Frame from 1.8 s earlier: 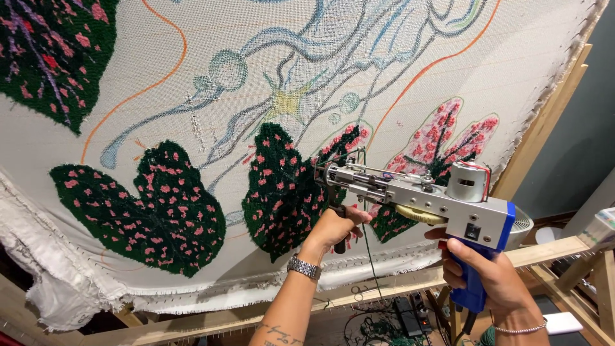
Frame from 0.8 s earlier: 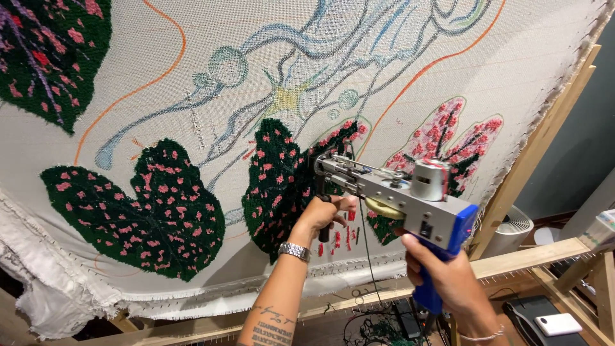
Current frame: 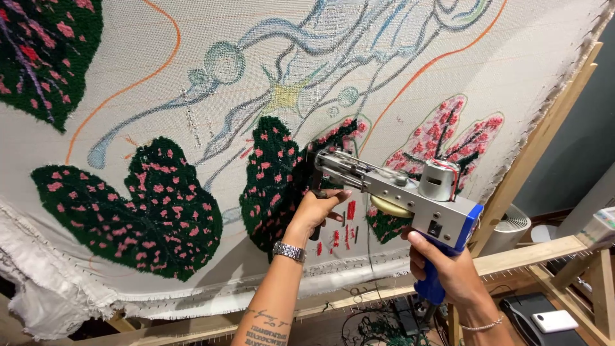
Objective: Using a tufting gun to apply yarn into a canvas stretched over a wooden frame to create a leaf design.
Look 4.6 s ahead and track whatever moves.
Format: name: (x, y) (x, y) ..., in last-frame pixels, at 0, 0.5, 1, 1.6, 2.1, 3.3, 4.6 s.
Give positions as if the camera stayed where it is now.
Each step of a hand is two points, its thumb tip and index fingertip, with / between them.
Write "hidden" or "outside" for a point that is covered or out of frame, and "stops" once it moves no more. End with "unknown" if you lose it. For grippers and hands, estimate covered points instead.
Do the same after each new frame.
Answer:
silver and blue tufting gun: (406, 199) (414, 193) (447, 205) (454, 199) (448, 198) (439, 196) (415, 190)
dark green yarn strand: (369, 248) (369, 245) (388, 254) (371, 254) (375, 254) (369, 254) (363, 243)
left hand: (349, 193)/(346, 194) (353, 187)/(349, 191) (374, 217)/(379, 212) (379, 209)/(385, 213) (377, 207)/(383, 211) (372, 214)/(375, 218) (360, 189)/(359, 188)
right hand: (413, 235)/(407, 241) (421, 232)/(412, 232) (475, 251)/(457, 248) (485, 244)/(471, 236) (476, 243)/(459, 235) (470, 243)/(453, 239) (427, 231)/(420, 228)

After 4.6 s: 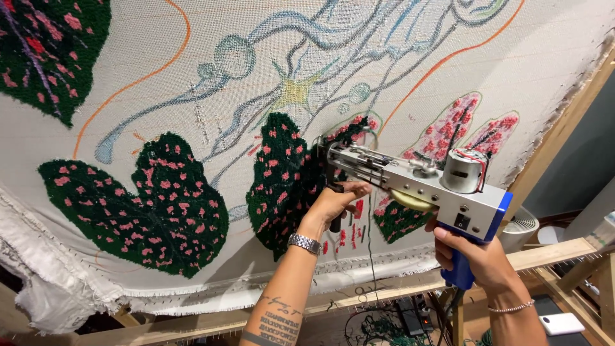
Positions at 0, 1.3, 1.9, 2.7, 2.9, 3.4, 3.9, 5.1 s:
silver and blue tufting gun: (425, 189) (481, 195) (490, 194) (479, 200) (479, 201) (473, 199) (457, 192) (413, 188)
dark green yarn strand: (370, 242) (396, 250) (390, 251) (374, 258) (384, 259) (392, 259) (381, 254) (365, 243)
left hand: (368, 187)/(366, 187) (394, 205)/(409, 203) (393, 209)/(403, 210) (379, 230)/(385, 236) (393, 226)/(398, 228) (392, 215)/(405, 213) (376, 215)/(386, 217) (362, 185)/(366, 188)
right hand: (437, 232)/(430, 229) (522, 253)/(500, 237) (529, 252)/(501, 231) (522, 256)/(499, 245) (522, 256)/(498, 238) (514, 252)/(488, 242) (494, 246)/(472, 235) (431, 238)/(424, 230)

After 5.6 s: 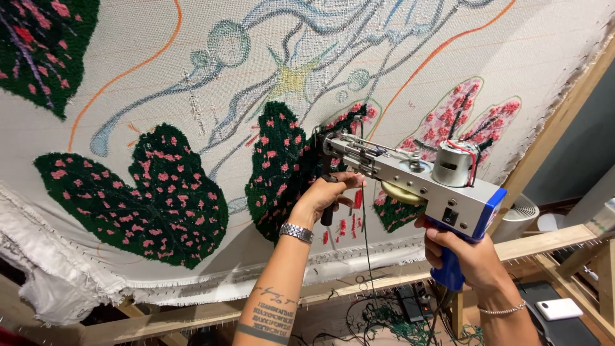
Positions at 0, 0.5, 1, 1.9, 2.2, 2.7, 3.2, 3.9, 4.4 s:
silver and blue tufting gun: (415, 180) (426, 178) (466, 188) (475, 194) (480, 193) (464, 196) (469, 195) (456, 183) (458, 185)
dark green yarn strand: (366, 235) (392, 239) (385, 243) (405, 239) (405, 239) (395, 246) (383, 246) stops
left hand: (358, 179)/(361, 178) (365, 176)/(367, 172) (384, 194)/(398, 188) (311, 149)/(327, 152) (337, 174)/(344, 175) (383, 207)/(391, 189) (387, 199)/(398, 200) (380, 194)/(388, 193) (381, 192)/(392, 194)
right hand: (432, 231)/(421, 226) (444, 229)/(433, 222) (507, 245)/(488, 228) (513, 257)/(491, 238) (518, 262)/(491, 240) (504, 254)/(482, 234) (504, 254)/(486, 235) (494, 240)/(472, 224) (522, 246)/(484, 216)

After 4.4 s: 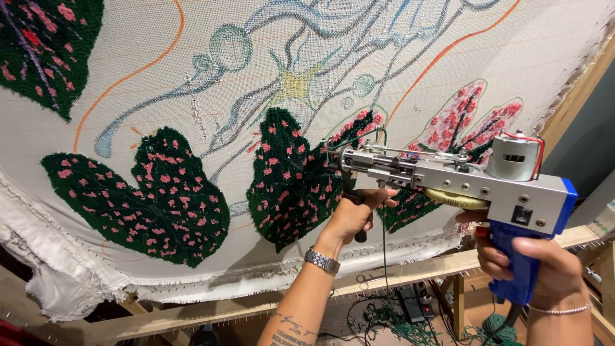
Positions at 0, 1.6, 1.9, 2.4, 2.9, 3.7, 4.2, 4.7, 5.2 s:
silver and blue tufting gun: (459, 184) (342, 182) (332, 176) (382, 163) (453, 174) (460, 180) (456, 182) (444, 176) (418, 178)
dark green yarn strand: (384, 242) hidden (291, 250) (317, 245) (358, 245) (369, 248) (369, 247) (366, 245) (352, 237)
left hand: (383, 191)/(394, 193) (276, 203)/(287, 208) (263, 199)/(275, 198) (308, 185)/(316, 184) (368, 193)/(376, 193) (386, 191)/(388, 197) (384, 192)/(384, 200) (378, 184)/(378, 190) (363, 170)/(367, 177)

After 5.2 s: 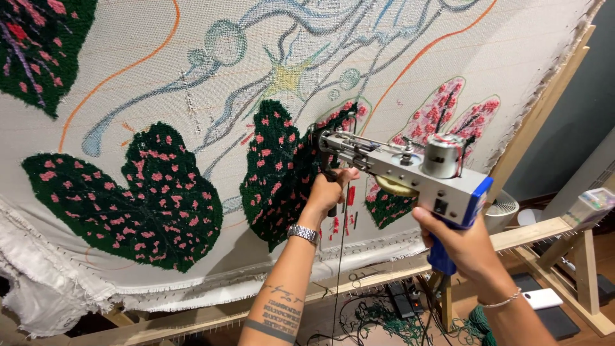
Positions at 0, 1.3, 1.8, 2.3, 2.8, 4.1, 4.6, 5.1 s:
silver and blue tufting gun: (407, 175) (437, 176) (462, 183) (444, 187) (438, 183) (414, 176) (423, 167) (460, 182)
dark green yarn strand: (343, 235) (358, 232) (368, 234) (358, 241) (363, 239) (350, 235) (357, 236) (371, 237)
left hand: (353, 169)/(357, 176) (363, 186)/(371, 177) (373, 185)/(385, 183) (362, 203)/(370, 203) (371, 200)/(374, 202) (358, 177)/(356, 174) (361, 175)/(360, 166) (382, 188)/(394, 186)
right hand: (417, 214)/(422, 213) (459, 217)/(450, 213) (489, 227)/(478, 226) (471, 224)/(462, 219) (468, 223)/(456, 217) (427, 211)/(422, 216) (441, 207)/(432, 208) (494, 224)/(480, 217)

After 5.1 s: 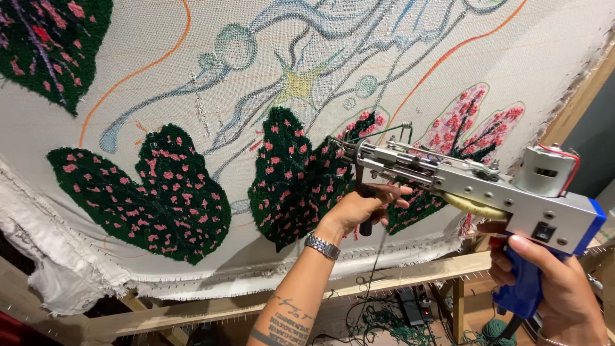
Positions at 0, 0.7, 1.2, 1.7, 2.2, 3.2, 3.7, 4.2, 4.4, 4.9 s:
silver and blue tufting gun: (479, 191) (477, 193) (473, 197) (465, 195) (450, 192) (421, 189) (425, 190) (435, 179) (442, 181) (487, 199)
dark green yarn strand: (381, 244) (382, 246) (378, 247) (377, 247) (368, 245) (358, 241) (359, 243) (360, 240) (374, 243) (380, 248)
left hand: (395, 194)/(407, 192) (388, 197)/(397, 192) (391, 198)/(399, 197) (386, 204)/(392, 208) (379, 206)/(377, 215) (369, 183)/(367, 191) (368, 184)/(365, 192) (372, 179)/(372, 179) (374, 182)/(374, 181) (398, 198)/(411, 198)
right hand: (515, 238)/(499, 229) (500, 253)/(482, 241) (498, 255)/(479, 239) (491, 252)/(474, 242) (477, 247)/(461, 233) (430, 242)/(420, 224) (435, 245)/(425, 236) (446, 238)/(434, 230) (456, 239)/(442, 227) (521, 265)/(505, 247)

